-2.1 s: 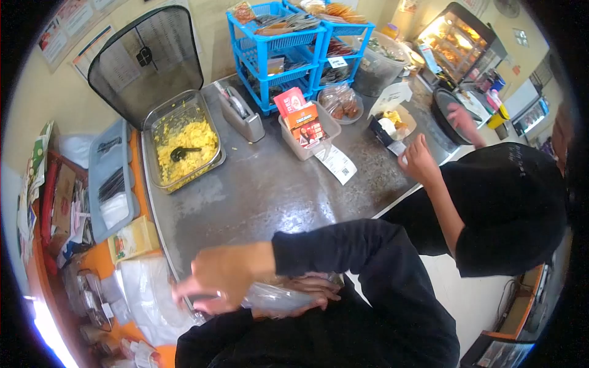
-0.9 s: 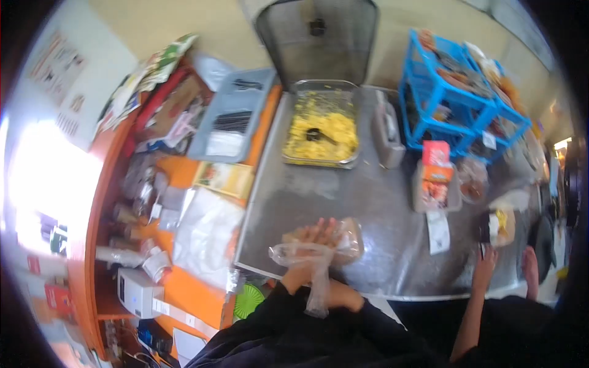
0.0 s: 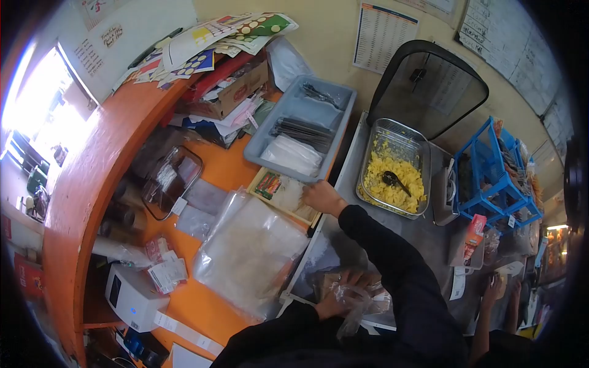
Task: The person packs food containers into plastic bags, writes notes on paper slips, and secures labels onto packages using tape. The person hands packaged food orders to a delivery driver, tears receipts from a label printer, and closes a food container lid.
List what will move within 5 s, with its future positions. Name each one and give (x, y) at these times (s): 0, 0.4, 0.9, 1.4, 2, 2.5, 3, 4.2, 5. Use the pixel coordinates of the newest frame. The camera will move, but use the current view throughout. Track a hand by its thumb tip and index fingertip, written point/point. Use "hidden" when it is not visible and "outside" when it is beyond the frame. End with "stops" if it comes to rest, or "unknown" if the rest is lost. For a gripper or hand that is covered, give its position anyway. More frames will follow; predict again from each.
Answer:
printed receipt with QR code: (458, 283) (458, 283) (458, 283) (458, 283) (458, 283) (458, 283) (458, 283) (458, 283) (433, 296)
left hand: (364, 302)/(379, 288) (367, 302)/(380, 289) (367, 301)/(360, 296) (368, 308)/(368, 301) (371, 304)/(376, 297) (371, 301)/(379, 296) (371, 301)/(379, 295) (391, 291)/(391, 287) (439, 288)/(447, 273)
right hand: (311, 199)/(314, 201) (328, 201)/(326, 197) (398, 305)/(397, 301) (374, 306)/(378, 303) (369, 308)/(378, 298) (370, 309)/(379, 298) (372, 308)/(381, 298) (420, 300)/(426, 293) (456, 282)/(457, 282)

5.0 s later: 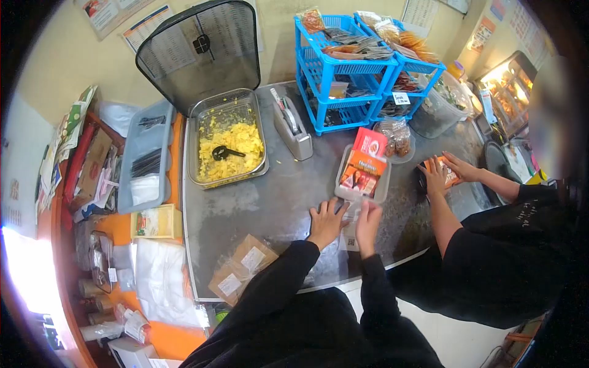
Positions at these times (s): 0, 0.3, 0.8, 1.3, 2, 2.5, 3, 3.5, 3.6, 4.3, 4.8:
printed receipt with QR code: (350, 232) (341, 225) (322, 218) (321, 229) (319, 219) (318, 227) (295, 203) (288, 218) (286, 218) (256, 238) (213, 279)
thin green pen: hidden hidden hidden hidden (329, 226) (309, 107) hidden hidden hidden hidden hidden
left hand: (346, 222)/(345, 203) (334, 225)/(338, 205) (321, 226)/(312, 200) (320, 240)/(313, 203) (317, 242)/(311, 199) (319, 224)/(308, 199) (289, 210)/(275, 189) (272, 229)/(274, 188) (276, 231)/(271, 192) (266, 238)/(230, 209) (223, 281)/(185, 250)
right hand: (363, 206)/(367, 204) (379, 179)/(377, 181) (287, 101)/(287, 96) (282, 94)/(285, 90) (320, 225)/(320, 223) (296, 108)/(299, 107) (295, 126)/(303, 118) (308, 144)/(311, 145) (310, 148)/(314, 149) (246, 238)/(241, 220) (242, 249)/(241, 245)

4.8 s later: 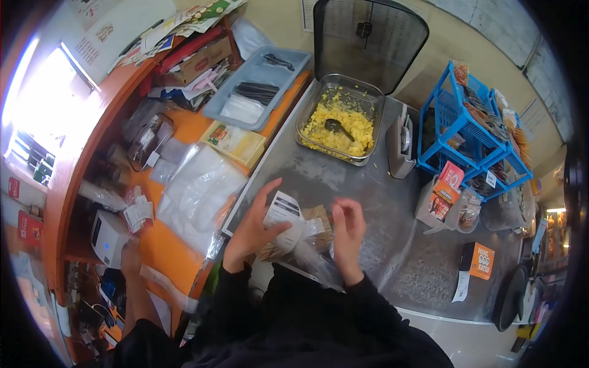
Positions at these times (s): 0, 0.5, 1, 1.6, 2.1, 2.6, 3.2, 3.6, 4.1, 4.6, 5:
brown food package in clear plastic bag: (304, 235) (290, 244) (304, 235) (310, 230) (317, 233) (315, 235) (318, 239) (324, 242) (242, 230) (51, 144) (61, 141)
printed receipt with QR code: (285, 219) (296, 232) (307, 226) (308, 226) (316, 230) (314, 232) (318, 241) (323, 246) (233, 233) (43, 136) (55, 136)
left hand: (292, 226)/(279, 177) (313, 224)/(317, 185) (298, 230)/(314, 223) (311, 258)/(304, 230) (316, 277)/(327, 259) (308, 279)/(315, 258) (311, 235)/(316, 218) (317, 226)/(311, 205) (207, 243)/(210, 217) (44, 227)/(35, 223) (47, 227)/(40, 225)
right hand: (333, 209)/(333, 206) (312, 241)/(318, 221) (339, 246)/(340, 233) (414, 155)/(413, 157) (408, 177)/(412, 178) (322, 263)/(325, 261) (333, 275)/(351, 267) (333, 225)/(342, 213) (248, 209)/(252, 204) (39, 117)/(38, 119) (54, 116)/(54, 116)

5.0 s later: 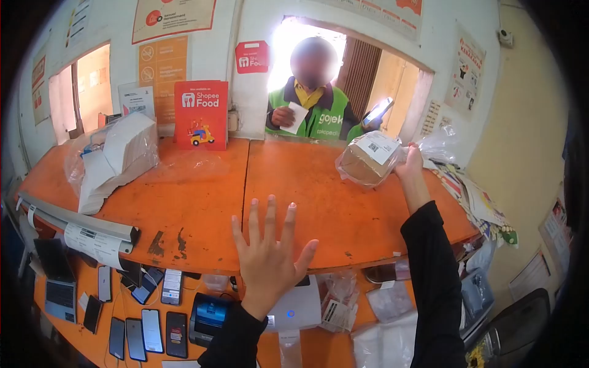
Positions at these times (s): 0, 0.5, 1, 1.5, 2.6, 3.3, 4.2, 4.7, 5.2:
brown food package in clear plastic bag: (370, 159) (362, 169) (362, 169) (362, 169) (372, 165) (388, 216) (379, 353) (370, 350) (369, 352)
printed receipt with QR code: (377, 147) (370, 156) (370, 156) (370, 156) (378, 158) (400, 208) (389, 348) (376, 348) (377, 350)
left hand: (308, 238)/(291, 206) (305, 236)/(293, 213) (271, 351)/(270, 345) outside (388, 191)/(365, 152) (405, 268)/(419, 229) (460, 176)/(469, 194) (459, 175)/(466, 194) (457, 166)/(467, 192)
right hand: (410, 141)/(404, 138) (430, 194)/(422, 186) outside outside (432, 288)/(433, 282) (432, 213)/(423, 205) (407, 361)/(402, 358) (386, 366)/(382, 363) (381, 367)/(377, 363)

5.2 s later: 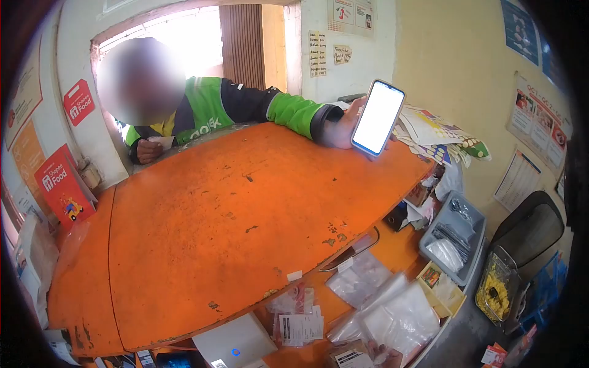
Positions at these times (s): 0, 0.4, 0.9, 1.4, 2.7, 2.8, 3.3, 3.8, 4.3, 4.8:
brown food package in clear plastic bag: (352, 357) (351, 357) (354, 363) outside (468, 353) stops
printed receipt with QR code: (353, 361) (354, 360) (358, 364) outside (470, 353) (469, 352) (471, 353) stops
left hand: (365, 94)/(397, 123) (366, 98)/(397, 126) (372, 108)/(395, 128) (375, 99)/(404, 132) outside/(458, 361) outside/(452, 366) outside unknown
right hand: (383, 351)/(378, 349) (386, 352)/(378, 349) (388, 351)/(377, 349) (387, 349)/(380, 351) (491, 342)/(491, 335) (493, 333)/(493, 328) (481, 333)/(486, 315) outside outside outside/(478, 367)

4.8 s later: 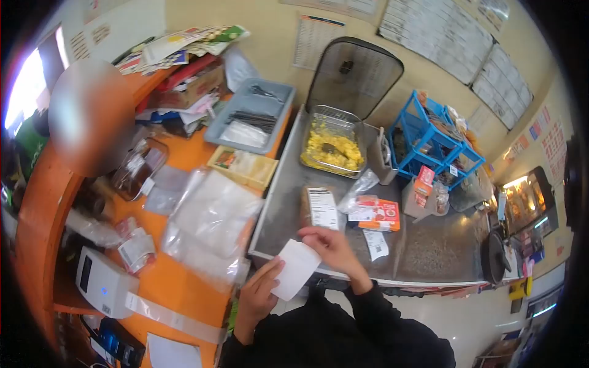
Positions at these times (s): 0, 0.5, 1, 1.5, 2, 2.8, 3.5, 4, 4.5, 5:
white paper slip: (295, 268) (402, 243) (412, 215) (389, 233) (368, 247) (364, 252) (363, 254) stops
white marker pen: hidden (383, 134) (414, 159) (403, 241) (404, 223) (363, 257) (366, 255) (367, 253) (370, 250) (369, 247)
left hand: (274, 286)/(276, 283) (375, 270)/(383, 256) (383, 244)/(394, 230) (391, 268)/(400, 258) (352, 264)/(359, 255) (346, 269)/(353, 245) stops
right hand: (311, 237)/(306, 229) (382, 136)/(386, 134) (420, 151)/(415, 153) (401, 244)/(399, 240) (406, 222)/(397, 219) (351, 260)/(352, 256) (352, 259)/(353, 256) (354, 256)/(355, 254) (355, 253)/(357, 251) (357, 251)/(358, 249)

